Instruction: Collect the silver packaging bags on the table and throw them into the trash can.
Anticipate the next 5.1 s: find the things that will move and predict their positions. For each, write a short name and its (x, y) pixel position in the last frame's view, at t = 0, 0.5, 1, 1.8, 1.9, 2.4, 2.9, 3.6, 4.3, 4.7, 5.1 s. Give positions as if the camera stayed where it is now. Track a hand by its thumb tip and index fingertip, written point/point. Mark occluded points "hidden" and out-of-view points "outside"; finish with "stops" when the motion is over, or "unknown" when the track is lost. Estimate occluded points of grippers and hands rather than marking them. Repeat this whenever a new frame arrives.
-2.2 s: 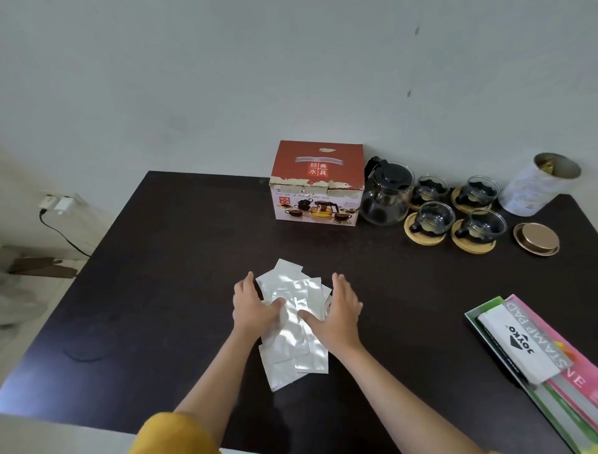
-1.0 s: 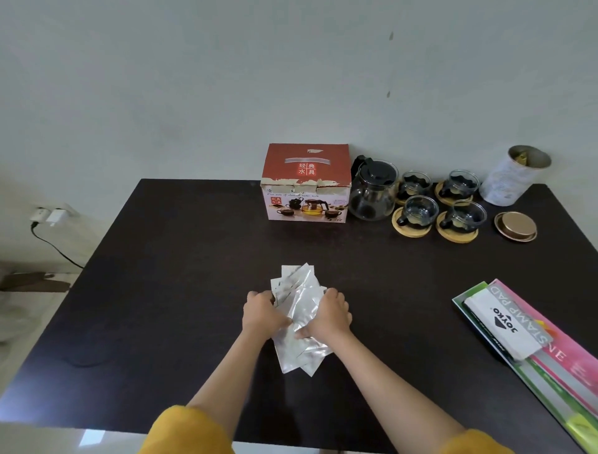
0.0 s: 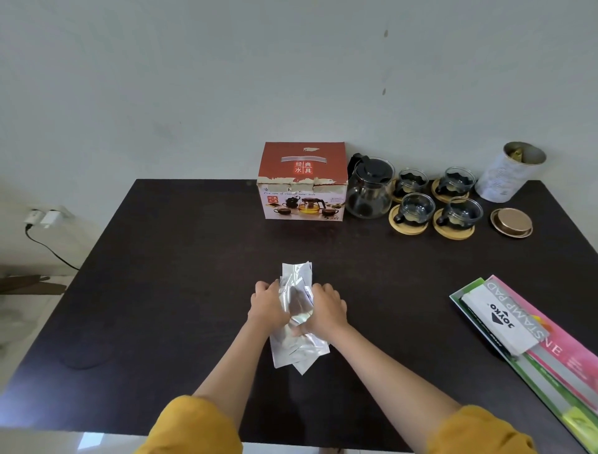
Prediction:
bunch of silver packaging bags: (298, 318) (297, 317) (297, 318) (306, 309) (313, 302) (358, 300) (432, 364) outside outside outside outside
left hand: (287, 312)/(280, 286) (285, 312)/(281, 284) (288, 313)/(282, 281) (295, 307)/(283, 278) (302, 298)/(293, 285) (328, 301)/(332, 293) (426, 377)/(434, 367) outside outside outside outside
right hand: (289, 326)/(311, 297) (289, 329)/(309, 300) (289, 327)/(310, 296) (301, 315)/(316, 293) (306, 310)/(318, 288) (336, 317)/(353, 298) (437, 398)/(461, 384) outside outside outside outside

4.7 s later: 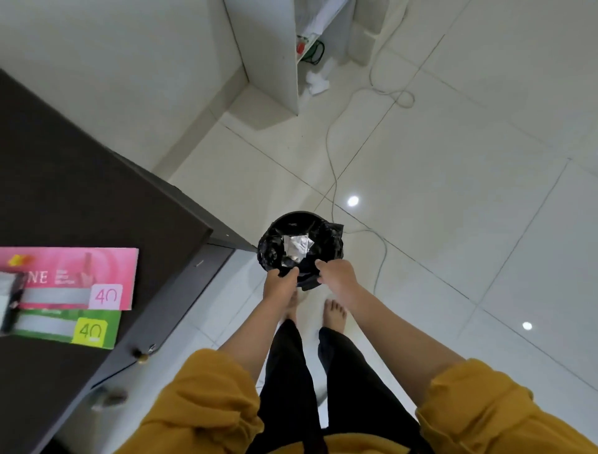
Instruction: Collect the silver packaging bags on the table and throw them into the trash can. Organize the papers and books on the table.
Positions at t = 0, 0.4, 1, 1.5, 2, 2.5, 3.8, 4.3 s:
small silver packet: outside outside outside outside outside outside (267, 240) hidden
left hand: (295, 269)/(289, 273) (250, 308)/(238, 306) outside outside outside outside (146, 292)/(110, 270) (140, 289)/(111, 270)
right hand: (317, 261)/(319, 271) (282, 289)/(291, 298) outside outside outside outside (301, 265)/(303, 272) (263, 249)/(260, 253)

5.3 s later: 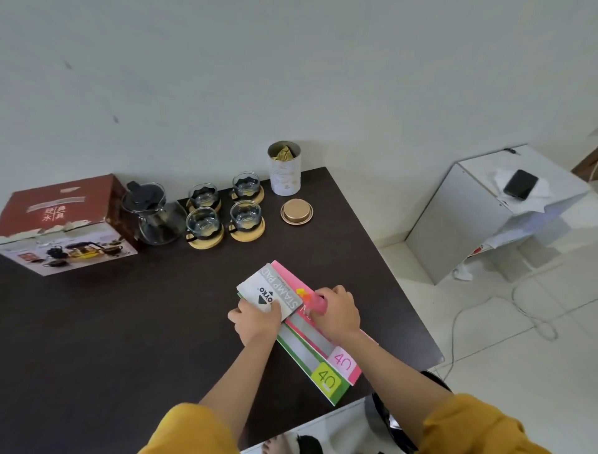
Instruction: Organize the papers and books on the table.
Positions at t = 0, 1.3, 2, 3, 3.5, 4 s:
stack of pink and green paper pads with stamp pad box: (305, 328) (300, 335) (299, 334) (335, 266) (337, 215) (333, 207)
left hand: (275, 302)/(249, 303) (281, 307)/(254, 301) (266, 303)/(261, 306) (313, 232)/(303, 228) (318, 186)/(320, 189) (320, 189)/(313, 181)
right hand: (304, 307)/(315, 294) (309, 311)/(305, 307) (291, 290)/(295, 298) (333, 230)/(332, 230) (333, 188)/(333, 189) (328, 176)/(331, 179)

